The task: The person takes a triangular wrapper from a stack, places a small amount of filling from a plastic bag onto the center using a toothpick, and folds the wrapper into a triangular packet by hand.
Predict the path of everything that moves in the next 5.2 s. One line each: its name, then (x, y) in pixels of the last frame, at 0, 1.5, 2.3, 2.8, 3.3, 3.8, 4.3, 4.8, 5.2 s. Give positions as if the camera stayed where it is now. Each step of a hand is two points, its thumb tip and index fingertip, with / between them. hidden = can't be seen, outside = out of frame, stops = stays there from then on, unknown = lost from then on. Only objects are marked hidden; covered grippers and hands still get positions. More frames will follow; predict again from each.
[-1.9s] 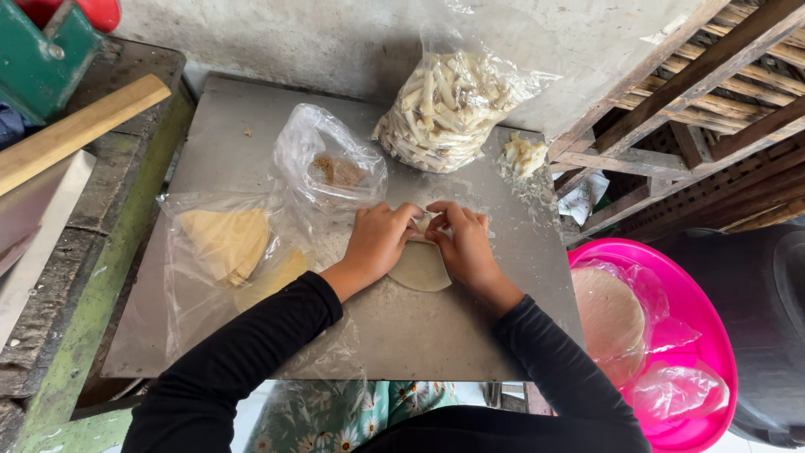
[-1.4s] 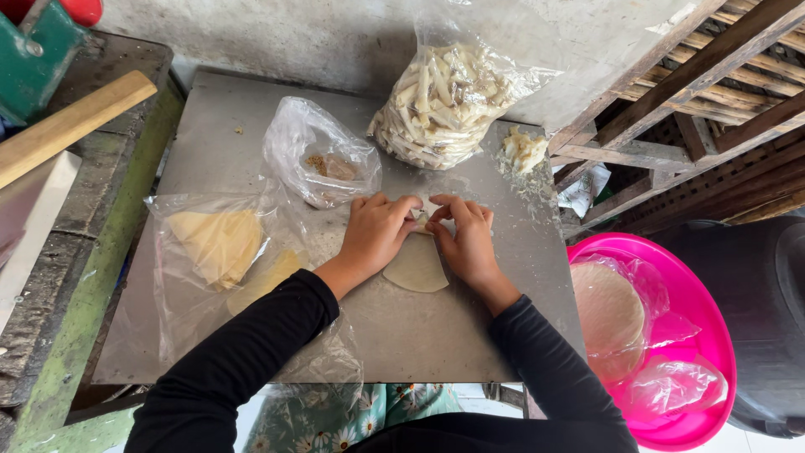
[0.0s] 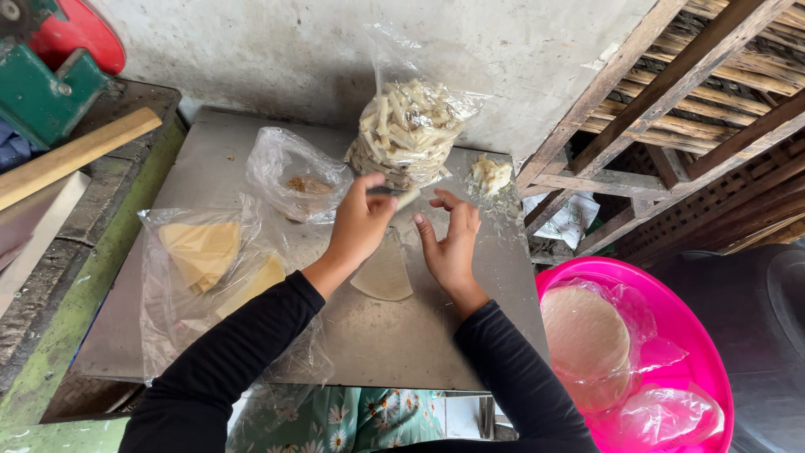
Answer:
small plastic bag of brown filling: (298, 177) (298, 177) (298, 177) (298, 177) (298, 177) (293, 197) (295, 190) (295, 186) (301, 193)
left hand: (396, 198)/(382, 173) (372, 284)/(364, 255) (371, 277)/(366, 256) (292, 159)/(233, 122) (295, 209)/(244, 157) (290, 214)/(251, 161) (285, 192)/(268, 160) (282, 191)/(270, 154) (288, 187)/(273, 157)
right hand: (417, 217)/(437, 194) (443, 254)/(398, 232) (434, 242)/(402, 232) (425, 246)/(395, 237) (407, 219)/(398, 198) (327, 209)/(326, 185) (326, 211)/(333, 197) (338, 217)/(340, 204) (341, 220)/(339, 212)

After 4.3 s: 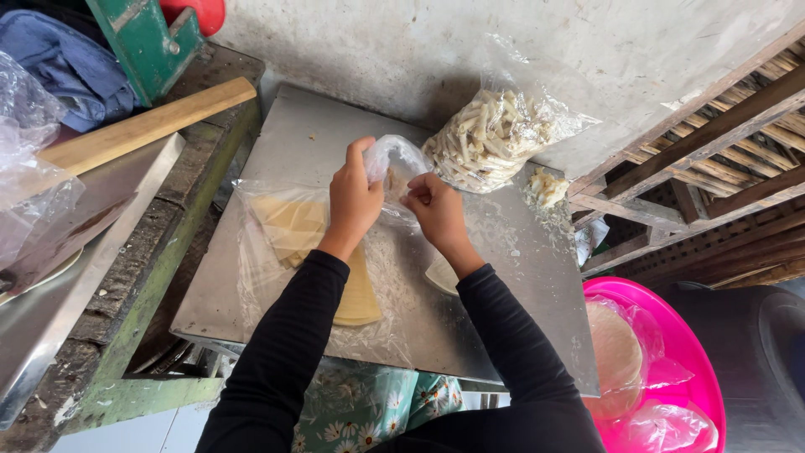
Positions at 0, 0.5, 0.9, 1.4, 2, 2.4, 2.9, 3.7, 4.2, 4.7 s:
small plastic bag of brown filling: (395, 176) (407, 174) (403, 181) (409, 176) (404, 188) (408, 181) (402, 182) (407, 217) stops
thin toothpick-like filling scoop: hidden hidden (421, 209) (421, 194) (424, 211) (428, 207) (423, 211) (491, 281) (500, 291) hidden
left hand: (375, 175)/(368, 141) (383, 175)/(383, 137) (385, 172)/(377, 139) (392, 166)/(387, 134) (410, 180)/(392, 142) (405, 175)/(397, 141) (404, 173)/(382, 131) (465, 271)/(473, 256) (439, 275)/(439, 244) (441, 270)/(441, 242)
right hand: (405, 199)/(414, 186) (421, 207)/(426, 195) (430, 211)/(430, 204) (434, 214)/(428, 203) (431, 216)/(435, 207) (437, 209)/(441, 205) (437, 211)/(441, 208) (503, 288)/(508, 284) (524, 310)/(515, 300) (475, 230)/(478, 225)

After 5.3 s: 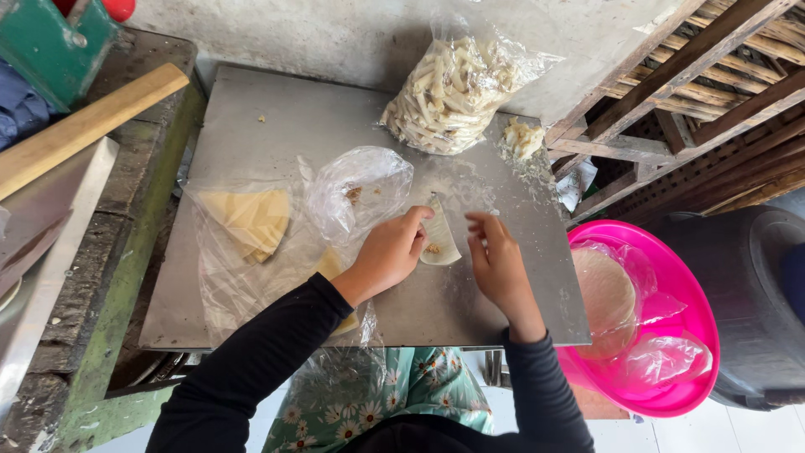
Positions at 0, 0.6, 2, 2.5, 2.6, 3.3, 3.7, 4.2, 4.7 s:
pale triangular pastry wrapper: (436, 238) (434, 230) (432, 229) (432, 226) (431, 228) (434, 220) stops
right hand: (469, 234)/(466, 214) (439, 248)/(440, 232) (436, 241)/(440, 205) (437, 239)/(447, 211) (437, 239)/(444, 210) (441, 232)/(445, 205) stops

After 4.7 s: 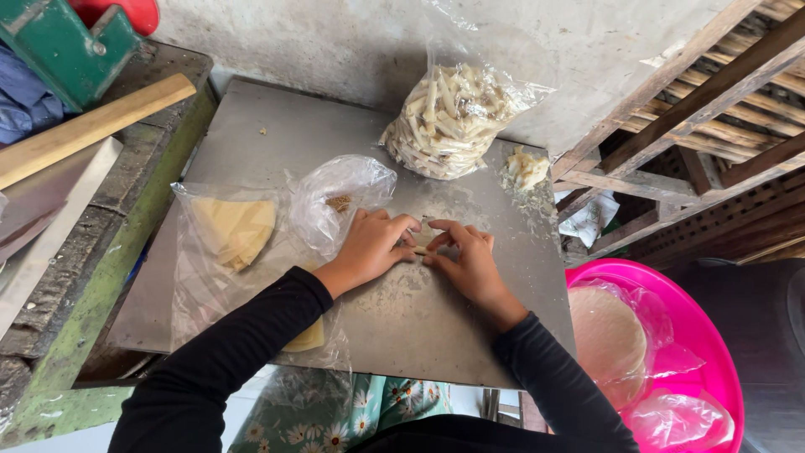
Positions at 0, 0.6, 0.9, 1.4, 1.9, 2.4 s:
pale triangular pastry wrapper: (421, 244) (423, 238) (424, 228) (426, 218) (424, 217) (523, 41)
left hand: (415, 251)/(415, 231) (417, 239)/(419, 223) (414, 221)/(418, 202) (414, 197)/(421, 173) (423, 220)/(427, 194) (501, 48)/(513, 10)
right hand: (429, 254)/(432, 226) (432, 243)/(432, 216) (436, 231)/(442, 206) (452, 221)/(463, 199) (455, 217)/(467, 198) (459, 216)/(471, 198)

